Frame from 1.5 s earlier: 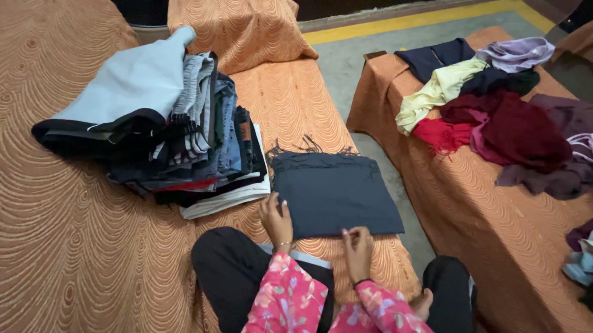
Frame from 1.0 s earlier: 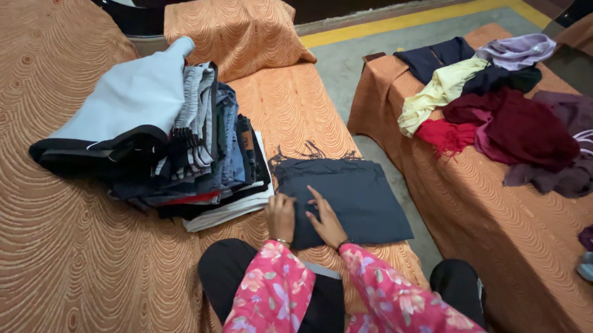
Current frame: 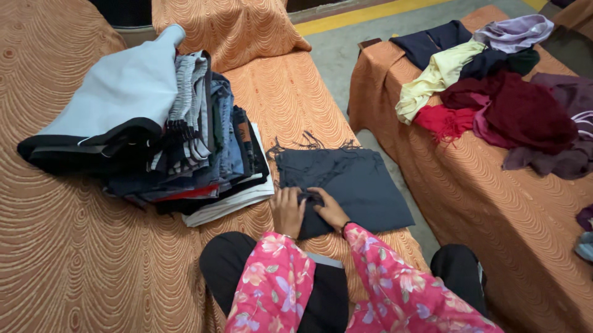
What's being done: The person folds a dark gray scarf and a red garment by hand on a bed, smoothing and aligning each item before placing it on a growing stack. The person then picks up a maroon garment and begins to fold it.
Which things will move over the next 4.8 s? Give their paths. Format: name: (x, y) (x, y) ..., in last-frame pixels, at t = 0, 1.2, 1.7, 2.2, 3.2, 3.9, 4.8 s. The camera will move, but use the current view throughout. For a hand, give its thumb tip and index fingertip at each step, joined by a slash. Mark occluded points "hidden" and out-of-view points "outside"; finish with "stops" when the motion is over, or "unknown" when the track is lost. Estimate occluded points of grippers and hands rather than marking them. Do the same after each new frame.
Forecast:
left hand: (305, 200)/(299, 192) (278, 168)/(277, 164) (295, 180)/(294, 170) (301, 201)/(305, 193) (302, 211)/(302, 204) (295, 180)/(288, 176) (300, 167)/(295, 148)
right hand: (314, 209)/(308, 190) (333, 198)/(324, 203) (316, 209)/(312, 206) (336, 188)/(333, 189) (405, 176)/(402, 175) (361, 210)/(351, 191) (374, 198)/(363, 179)

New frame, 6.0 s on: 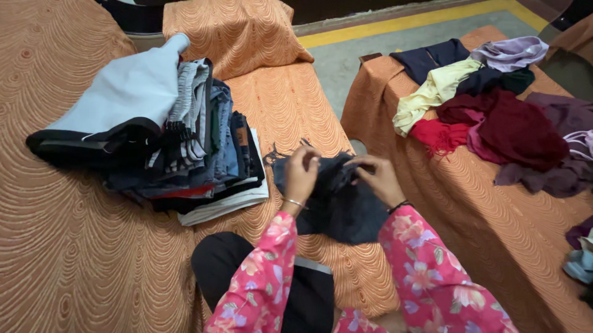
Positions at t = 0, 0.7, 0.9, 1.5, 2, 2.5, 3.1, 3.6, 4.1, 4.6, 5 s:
left hand: (316, 157)/(317, 155) (298, 210)/(299, 198) (280, 190)/(286, 182) (284, 202)/(295, 190) (274, 188)/(281, 181) (286, 177)/(274, 154) (272, 165)/(275, 156) (280, 178)/(284, 164) (360, 209)/(367, 198) (359, 202)/(362, 192) (349, 168)/(350, 165)
right hand: (357, 170)/(348, 166) (386, 160)/(381, 157) (375, 184)/(368, 181) (395, 187)/(386, 187) (401, 179)/(390, 178) (414, 191)/(402, 190) (413, 210)/(408, 211) (391, 219)/(381, 221) (388, 210)/(378, 209) (389, 196)/(380, 194) (390, 204)/(380, 203)

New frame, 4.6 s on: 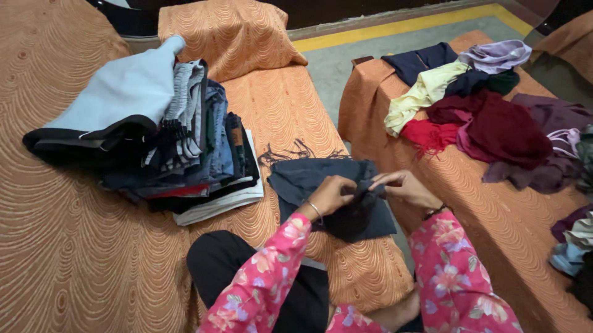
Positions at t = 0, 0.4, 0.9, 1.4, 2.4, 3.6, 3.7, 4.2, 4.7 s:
dark gray fringed scarf: (335, 194) (338, 198) (340, 192) (340, 195) (330, 194) (335, 194) (334, 193) (346, 175) (341, 193)
left hand: (353, 197)/(356, 188) (343, 164)/(343, 161) (336, 139)/(343, 134) (329, 164)/(334, 164) (329, 215)/(324, 203) (293, 216)/(299, 219) (292, 202)/(308, 206) (349, 133)/(348, 128) (311, 175)/(308, 169)
right hand: (382, 192)/(373, 190) (383, 198)/(373, 197) (384, 184)/(372, 178) (385, 158)/(378, 153) (366, 163)/(359, 155) (321, 207)/(316, 193) (320, 209)/(314, 192) (332, 231)/(322, 209) (371, 216)/(369, 204)

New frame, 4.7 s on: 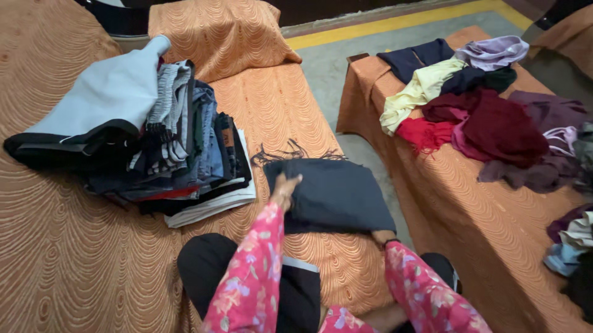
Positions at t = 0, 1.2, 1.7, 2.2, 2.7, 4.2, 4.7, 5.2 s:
dark gray fringed scarf: (332, 194) (326, 196) (304, 185) (288, 191) (294, 184) (358, 178) (326, 205) (312, 212)
left hand: (302, 176)/(299, 170) (318, 205)/(315, 187) (278, 186)/(287, 190) (268, 193)/(265, 190) (300, 196)/(294, 177) (317, 168)/(318, 167) (305, 203)/(284, 184) (271, 209)/(263, 191)
right hand: (362, 218)/(360, 206) (373, 203)/(369, 208) (302, 215)/(292, 187) (288, 216)/(285, 203) (301, 197)/(300, 177) (398, 209)/(388, 213) (353, 205)/(352, 209) (384, 207)/(386, 199)

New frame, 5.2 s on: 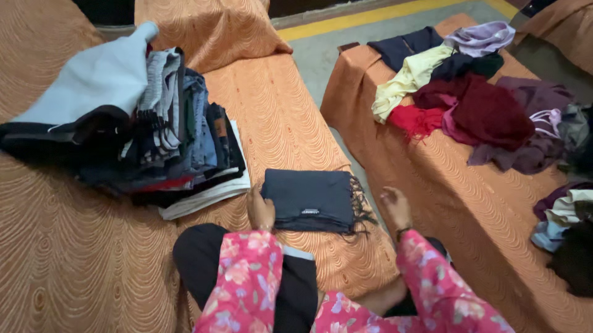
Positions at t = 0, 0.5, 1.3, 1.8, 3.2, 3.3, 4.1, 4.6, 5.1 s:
dark gray fringed scarf: (309, 200) (309, 198) (311, 200) (311, 200) (314, 200) (314, 199) (315, 202) (316, 201) (296, 164)
left hand: (268, 199)/(260, 181) (304, 193)/(304, 177) (288, 195)/(270, 180) (281, 193)/(265, 185) (293, 194)/(292, 178) (305, 196)/(304, 179) (278, 188)/(265, 177) (285, 191)/(287, 190) (270, 144)/(273, 144)
right hand: (379, 192)/(381, 184) (314, 201)/(308, 182) (372, 198)/(381, 188) (344, 210)/(357, 182) (322, 190)/(313, 173) (311, 197)/(304, 179) (367, 187)/(376, 178) (362, 190)/(363, 180) (337, 153)/(312, 153)

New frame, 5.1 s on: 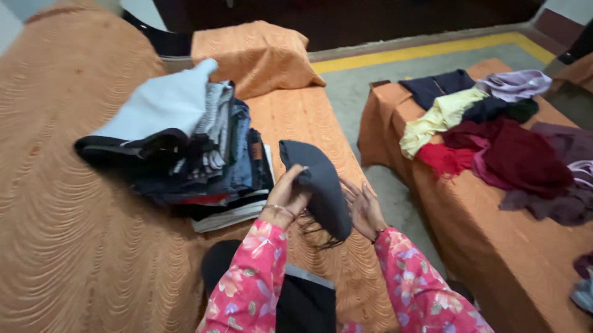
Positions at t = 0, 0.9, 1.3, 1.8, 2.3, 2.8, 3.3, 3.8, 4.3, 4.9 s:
dark gray fringed scarf: (321, 188) (186, 46) (165, 100) (152, 95) stops
red fringed garment: (446, 158) (446, 158) (446, 158) (446, 158) (446, 158) (446, 158) (446, 158) (444, 151) (456, 143) (460, 169)
left hand: (301, 168)/(303, 167) (140, 87)/(125, 76) (150, 131)/(142, 132) (300, 170)/(277, 143) (365, 192)/(358, 167) (380, 192)/(375, 170) (384, 189)/(380, 166) (378, 182)/(376, 159) (390, 182)/(388, 175) (436, 213)/(438, 224)
right hand: (362, 181)/(338, 178) (288, 42)/(267, 39) (294, 121)/(276, 119) (318, 148)/(320, 133) (398, 185)/(408, 164) (427, 188)/(450, 173) (427, 182)/(445, 168) (426, 179)/(443, 167) (436, 170)/(445, 162) (472, 204)/(469, 199)

